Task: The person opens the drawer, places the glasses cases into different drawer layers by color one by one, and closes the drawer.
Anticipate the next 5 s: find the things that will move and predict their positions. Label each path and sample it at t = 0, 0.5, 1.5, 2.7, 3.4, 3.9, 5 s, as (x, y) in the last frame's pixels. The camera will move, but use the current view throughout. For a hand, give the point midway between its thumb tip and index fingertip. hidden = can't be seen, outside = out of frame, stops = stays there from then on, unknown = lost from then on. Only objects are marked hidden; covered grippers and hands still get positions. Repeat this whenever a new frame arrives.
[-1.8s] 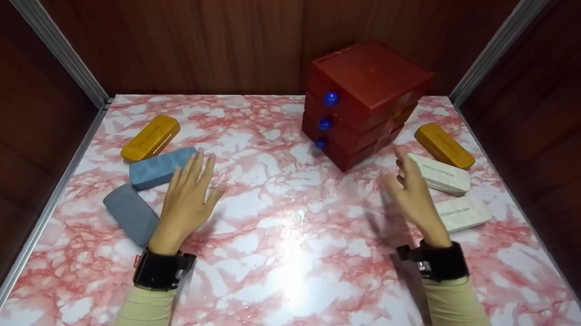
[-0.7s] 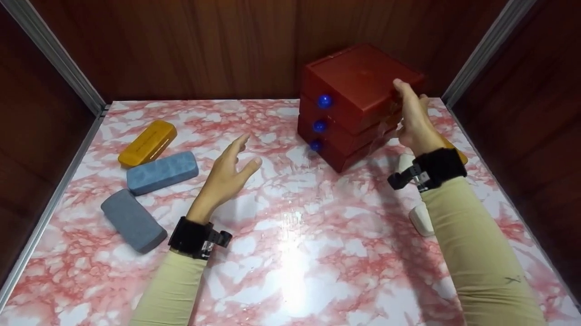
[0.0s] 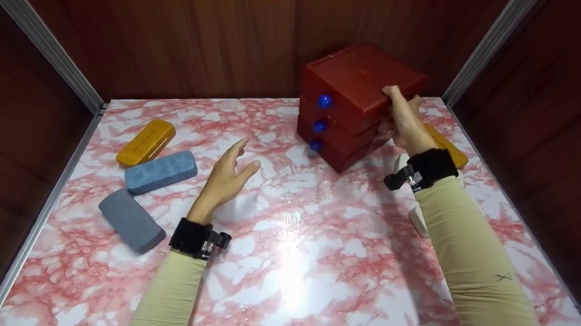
red three-drawer cabinet: (358, 107) (346, 108) (315, 121) (303, 126) (297, 127) stops
red drawer with blue knob: (330, 103) (325, 109) (310, 134) (303, 144) (299, 147) stops
left hand: (258, 146) (252, 128) (267, 85) (271, 87) (262, 91) stops
right hand: (405, 91) (387, 86) (360, 94) (342, 97) (333, 97) (327, 96) (361, 114)

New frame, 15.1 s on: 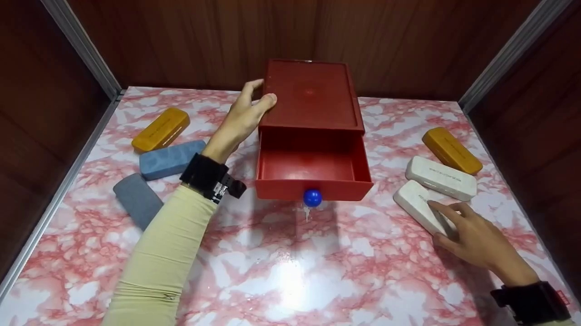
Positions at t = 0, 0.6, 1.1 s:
white glasses case: (426, 210) (435, 181) (419, 145)
right hand: (437, 217) (445, 188) (436, 160)

